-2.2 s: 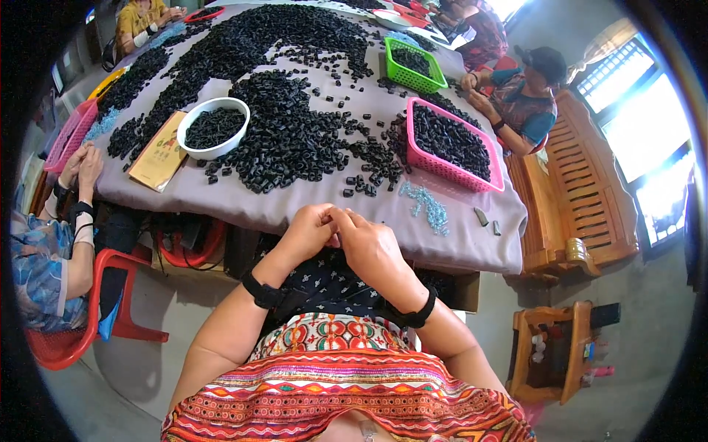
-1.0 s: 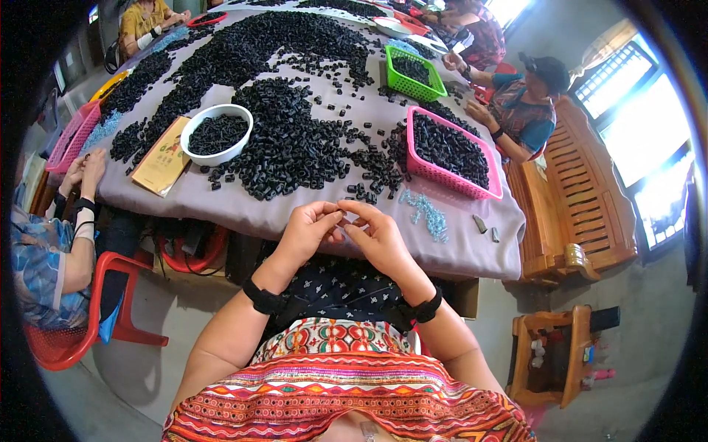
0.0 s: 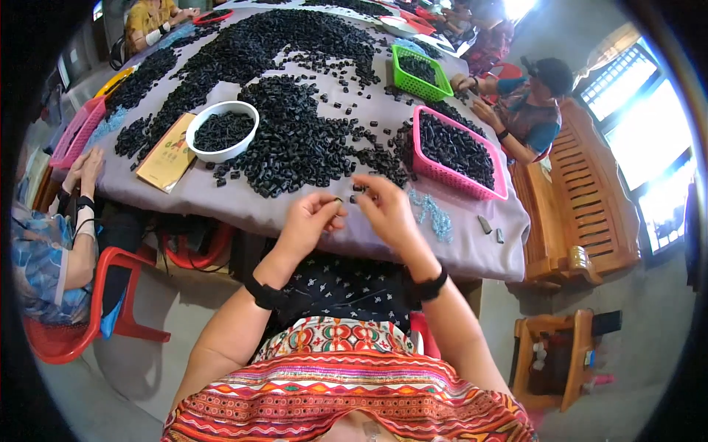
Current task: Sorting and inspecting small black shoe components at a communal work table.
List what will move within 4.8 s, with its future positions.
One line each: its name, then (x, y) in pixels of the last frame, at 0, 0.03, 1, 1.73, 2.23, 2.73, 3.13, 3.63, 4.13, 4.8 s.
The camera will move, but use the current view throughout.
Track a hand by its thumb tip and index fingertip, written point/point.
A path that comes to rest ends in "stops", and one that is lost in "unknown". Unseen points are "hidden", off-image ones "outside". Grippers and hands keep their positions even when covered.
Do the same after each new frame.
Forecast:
small black plastic shell: (337, 200) (333, 197) (327, 197) (328, 197) (330, 198) (330, 198) (330, 200) (331, 199) (351, 210) (361, 226)
small black plastic cap: hidden hidden hidden hidden hidden hidden hidden hidden (361, 207) (366, 224)
left hand: (336, 203)/(342, 202) (332, 198)/(337, 198) (328, 200)/(331, 201) (329, 201)/(331, 202) (329, 200)/(332, 201) (329, 201)/(331, 201) (331, 202)/(332, 203) (331, 201)/(332, 201) (348, 213)/(353, 210) (359, 230)/(365, 224)
right hand: (359, 199)/(354, 182) (361, 189)/(356, 173) (348, 174)/(346, 172) (352, 172)/(353, 167) (348, 178)/(343, 170) (354, 161)/(352, 158) (336, 162)/(331, 160) (333, 158)/(333, 156) (369, 212)/(362, 201) (372, 223)/(368, 217)

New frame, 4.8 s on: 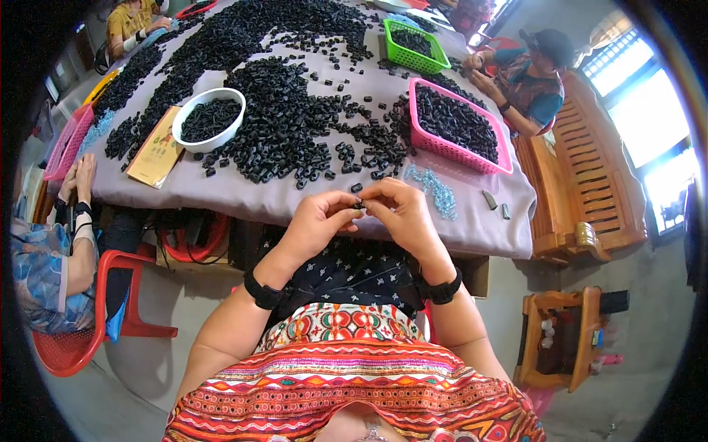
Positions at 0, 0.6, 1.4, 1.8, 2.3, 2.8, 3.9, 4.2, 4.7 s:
small black plastic shell: (357, 206) (352, 198) (344, 199) (342, 194) (345, 194) (347, 201) hidden hidden hidden
small black plastic cap: (362, 203) (353, 196) (346, 198) (344, 193) (346, 194) (349, 201) hidden hidden hidden
left hand: (355, 210)/(362, 203) (349, 203)/(356, 203) (341, 198)/(347, 200) (338, 195)/(345, 196) (340, 194)/(347, 206) (345, 204)/(346, 218) (349, 207)/(349, 223) stops
right hand: (369, 203)/(364, 196) (360, 199)/(351, 185) (341, 212)/(349, 198) (340, 206)/(349, 191) (338, 208)/(352, 198) (343, 214)/(356, 206) (343, 217)/(350, 207) stops

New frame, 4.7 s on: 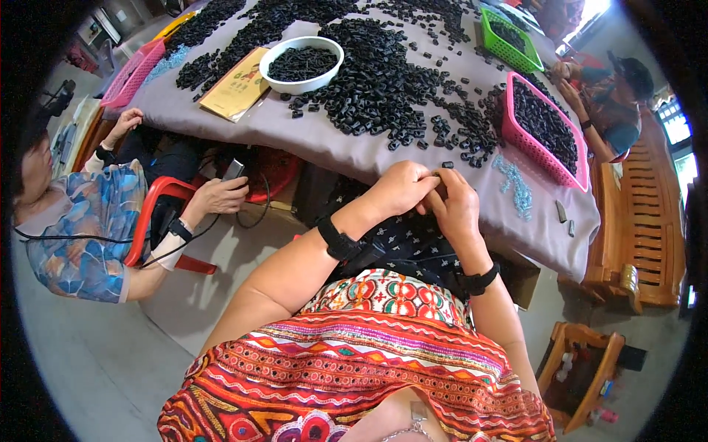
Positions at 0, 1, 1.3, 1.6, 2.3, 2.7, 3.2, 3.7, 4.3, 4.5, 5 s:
small black plastic shell: hidden (436, 184) (522, 132) hidden hidden hidden hidden hidden hidden hidden hidden
small black plastic cap: hidden (437, 184) (523, 133) hidden hidden hidden hidden hidden hidden hidden hidden
small black plastic shell: (447, 165) (442, 162) (444, 163) (443, 162) (442, 160) (441, 160) (447, 173) (446, 180) (444, 184) (444, 182) (417, 142)
left hand: (436, 179)/(431, 195) (438, 164)/(442, 157) (441, 168)/(440, 159) (442, 168)/(439, 157) (443, 165)/(439, 156) (442, 164)/(438, 158) (443, 173)/(446, 170) (440, 183)/(446, 180) (440, 188)/(443, 180) (438, 188)/(442, 181) (415, 145)/(417, 141)
right hand: (430, 188)/(436, 176) (427, 187)/(438, 175) (509, 130)/(515, 124) (519, 141)/(528, 134) (502, 180)/(502, 176) (487, 182)/(487, 178) (470, 178)/(471, 167) (456, 181)/(456, 172) (458, 187)/(458, 171) (456, 186)/(457, 173) (456, 156)/(454, 150)

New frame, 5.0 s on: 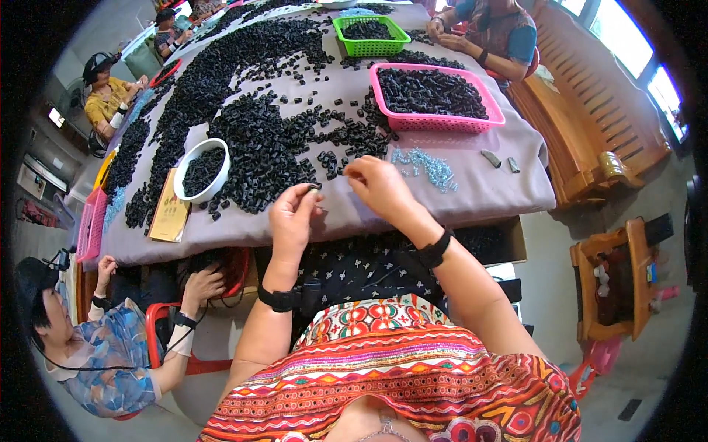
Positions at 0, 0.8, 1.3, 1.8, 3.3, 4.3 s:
small black plastic shell: (314, 187) (289, 184) (287, 183) (288, 183) (284, 186) hidden
left hand: (313, 191)/(315, 186) (291, 186)/(291, 181) (288, 185)/(289, 182) (288, 186)/(291, 182) (287, 186)/(289, 182) (277, 185)/(277, 179)
right hand: (352, 178)/(349, 174) (319, 189)/(313, 180) (323, 182)/(320, 171) (323, 180)/(320, 160) (312, 191)/(307, 178) (288, 190)/(291, 185)

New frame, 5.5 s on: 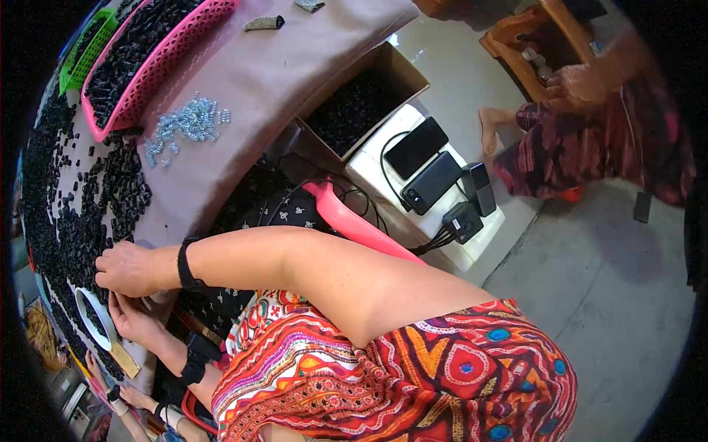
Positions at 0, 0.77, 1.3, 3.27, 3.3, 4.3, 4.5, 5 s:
small black plastic shell: hidden (138, 272) (144, 274) (145, 254) (146, 254) (151, 244) (150, 236) hidden
left hand: (116, 291)/(113, 283) (145, 273)/(142, 262) (153, 273)/(150, 258) (145, 255)/(160, 246) (146, 253)/(164, 246) (144, 255)/(162, 245) (121, 284)/(119, 281) (135, 277)/(125, 277)
right hand: (116, 290)/(116, 283) (125, 273)/(120, 273) (135, 272)/(128, 270) (154, 262)/(142, 253) (155, 263)/(143, 253) (154, 255)/(157, 236) (152, 254)/(155, 232) (85, 151)/(82, 108)

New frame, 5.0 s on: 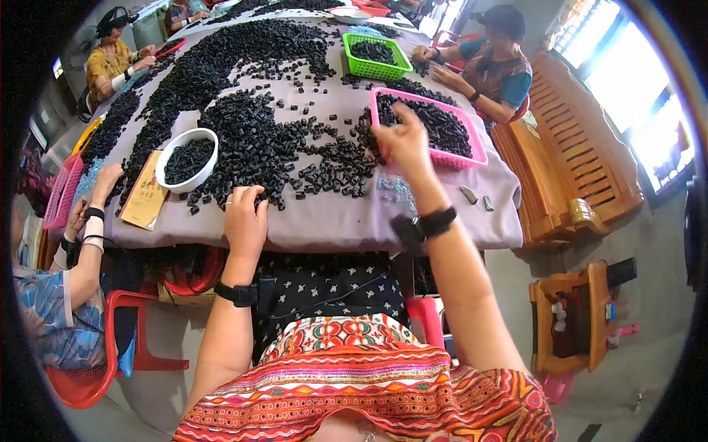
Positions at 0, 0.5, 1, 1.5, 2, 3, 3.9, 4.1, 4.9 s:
small black plastic shell: (262, 197) (280, 206) (281, 205) (281, 200) (289, 199) (322, 217) (255, 185) (254, 185) (239, 186)
left hand: (264, 202)/(261, 191) (283, 209)/(280, 199) (281, 208)/(278, 203) (280, 204)/(278, 196) (288, 203)/(288, 196) (322, 223)/(324, 214) (255, 188)/(255, 184) (256, 188)/(254, 183) (243, 187)/(240, 183)
right hand: (374, 127)/(390, 108) (387, 196)/(388, 193) (389, 190)/(385, 182) (393, 194)/(389, 185) (383, 206)/(384, 202) (339, 215)/(329, 197) (277, 198)/(276, 189) (284, 186)/(280, 179) (293, 179)/(288, 168)

